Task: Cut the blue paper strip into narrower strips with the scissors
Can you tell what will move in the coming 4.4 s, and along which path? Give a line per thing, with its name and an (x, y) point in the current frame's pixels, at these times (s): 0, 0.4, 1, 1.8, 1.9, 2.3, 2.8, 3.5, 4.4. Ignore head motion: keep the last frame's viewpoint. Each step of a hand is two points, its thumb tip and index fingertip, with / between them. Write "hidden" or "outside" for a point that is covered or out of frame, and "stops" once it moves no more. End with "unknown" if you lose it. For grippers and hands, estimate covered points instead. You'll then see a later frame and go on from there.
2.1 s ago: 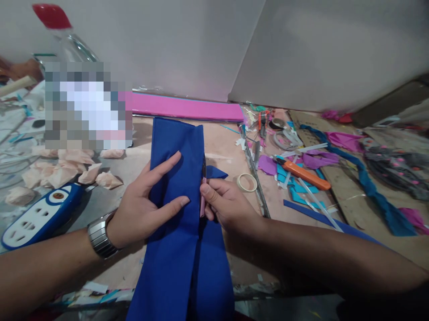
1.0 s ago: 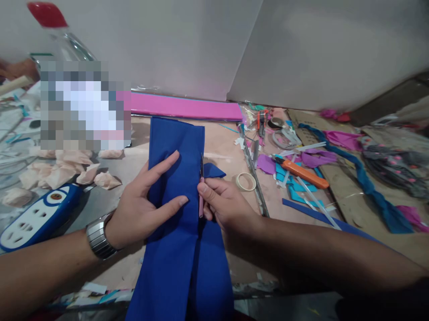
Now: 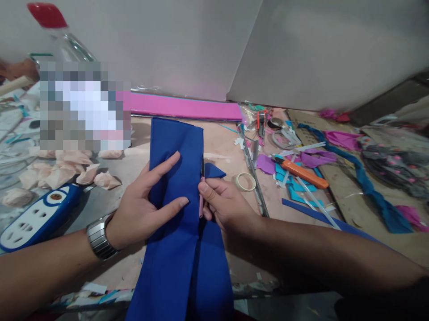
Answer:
wide blue paper strip: (173, 220) (174, 220) (170, 216) (152, 229) (150, 230) (145, 236) (144, 240) (137, 249) (129, 250)
small pink scissors: (202, 184) (204, 181) (200, 185) (190, 192) (189, 192) (183, 197) (180, 194) (176, 195) (164, 185)
left hand: (187, 198)/(180, 153) (187, 198)/(180, 153) (177, 184)/(171, 148) (162, 158)/(146, 135) (165, 161)/(140, 112) (153, 150)/(133, 152) (154, 153)/(154, 144) (155, 152)/(156, 146) (147, 138)/(153, 139)
right hand: (197, 182)/(198, 205) (200, 180)/(199, 203) (200, 181)/(199, 203) (187, 198)/(184, 207) (186, 198)/(182, 206) (182, 210)/(171, 203) (179, 209)/(173, 200) (173, 205)/(169, 193) (154, 188)/(165, 201)

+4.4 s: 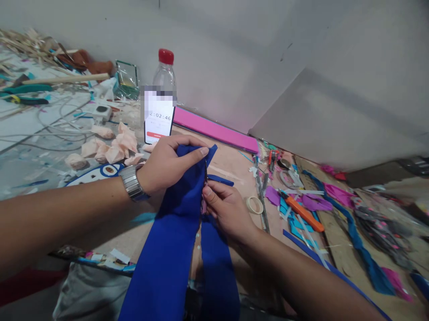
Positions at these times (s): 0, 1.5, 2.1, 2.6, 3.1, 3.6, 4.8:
small pink scissors: (205, 185) (206, 182) (205, 182) (206, 180) (208, 179) hidden (220, 185)
left hand: (210, 149)/(209, 150) (211, 148)/(211, 154) (209, 145)/(210, 152) (210, 142)/(213, 153) (211, 148)/(210, 156) (205, 158)/(211, 148) (208, 149)/(202, 146)
right hand: (201, 185)/(199, 199) (202, 181)/(200, 197) (200, 182)/(199, 198) (201, 181)/(202, 199) (203, 177)/(203, 193) unknown

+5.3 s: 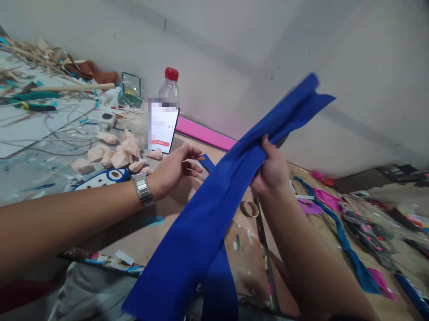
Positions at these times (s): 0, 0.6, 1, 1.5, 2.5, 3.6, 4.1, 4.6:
wide blue paper strip: (198, 176) (210, 142) (209, 133) stops
narrow blue paper strip: (220, 272) (211, 239) (211, 239) (209, 238) (227, 242) (225, 217) (240, 187) (218, 223)
small pink scissors: (235, 166) (241, 155) (212, 157) (210, 136) (263, 190) stops
left hand: (192, 133)/(202, 156) (209, 197)/(212, 198) (207, 207)/(209, 207) (206, 207)/(210, 202) (206, 211)/(224, 197) (193, 173)/(201, 150) (203, 171)/(206, 160) (199, 169)/(191, 137)

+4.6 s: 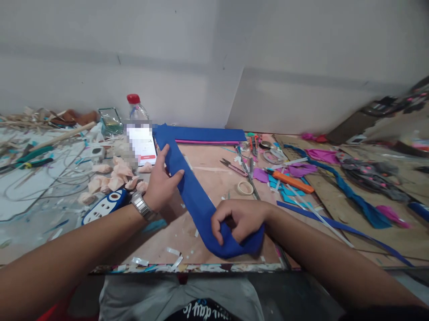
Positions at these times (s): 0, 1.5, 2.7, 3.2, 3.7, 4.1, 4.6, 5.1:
narrow blue paper strip: (200, 205) (220, 195) (219, 189) (203, 187) (202, 192) (209, 196) (211, 197) (214, 190)
left hand: (184, 168)/(169, 144) (204, 193)/(212, 195) (209, 211)/(216, 202) (206, 192)/(207, 194) (203, 193)/(201, 190) (210, 212)/(209, 209) (210, 199)/(213, 198) (210, 219)/(211, 204)
right hand: (231, 251)/(220, 242) (226, 162)/(228, 157) (225, 164)/(231, 159) (228, 162)/(235, 149) (209, 188)/(209, 187) (221, 175)/(222, 171) (220, 175)/(218, 161) (221, 176)/(216, 164)

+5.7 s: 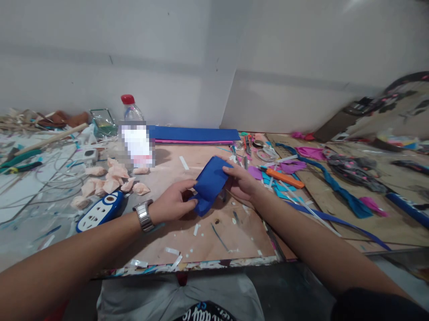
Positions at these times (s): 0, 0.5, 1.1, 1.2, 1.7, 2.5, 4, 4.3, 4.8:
wide blue paper strip: (186, 134) (186, 134) (186, 134) (186, 134) (186, 134) (186, 134) (186, 134) (189, 134) (189, 195)
narrow blue paper strip: (211, 184) (207, 188) (206, 188) (206, 188) (209, 203) (207, 204) (257, 147) stops
left hand: (199, 203)/(207, 192) (197, 204)/(203, 189) (205, 188)/(204, 182) (205, 188)/(203, 182) (207, 211)/(214, 191) (206, 192)/(205, 187) (197, 191)/(198, 181) (198, 189)/(197, 179) (193, 175)/(196, 184)
right hand: (221, 168)/(216, 157) (213, 175)/(214, 170) (203, 183)/(203, 171) (201, 186)/(200, 175) (198, 195)/(195, 192) (200, 211)/(191, 189) (235, 147)/(231, 145) (240, 133)/(238, 127) (214, 273)/(194, 253)

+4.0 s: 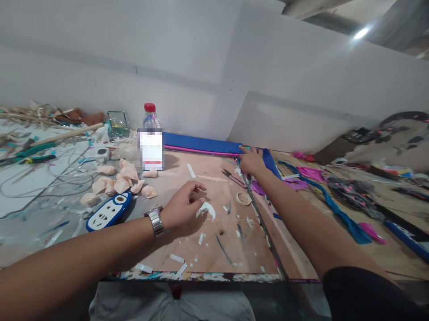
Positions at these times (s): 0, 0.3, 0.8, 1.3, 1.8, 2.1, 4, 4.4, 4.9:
wide blue paper strip: (198, 143) (201, 144) (198, 204) (198, 211) (198, 204) (198, 186) (199, 230) (210, 228) (201, 226)
left hand: (205, 201)/(206, 191) (206, 199)/(205, 189) (202, 185)/(204, 193) (200, 198)/(202, 191) (201, 191)/(202, 188) (204, 186)/(204, 183) (197, 172)/(194, 163) (198, 180)/(195, 168) (193, 189)/(200, 161)
right hand: (241, 161)/(237, 159) (247, 149)/(246, 143) (225, 285)/(205, 262) (178, 175)/(183, 167) (186, 172)/(181, 162) (193, 155)/(195, 149) (245, 209)/(234, 221) (228, 191)/(225, 190) (212, 173)/(215, 171)

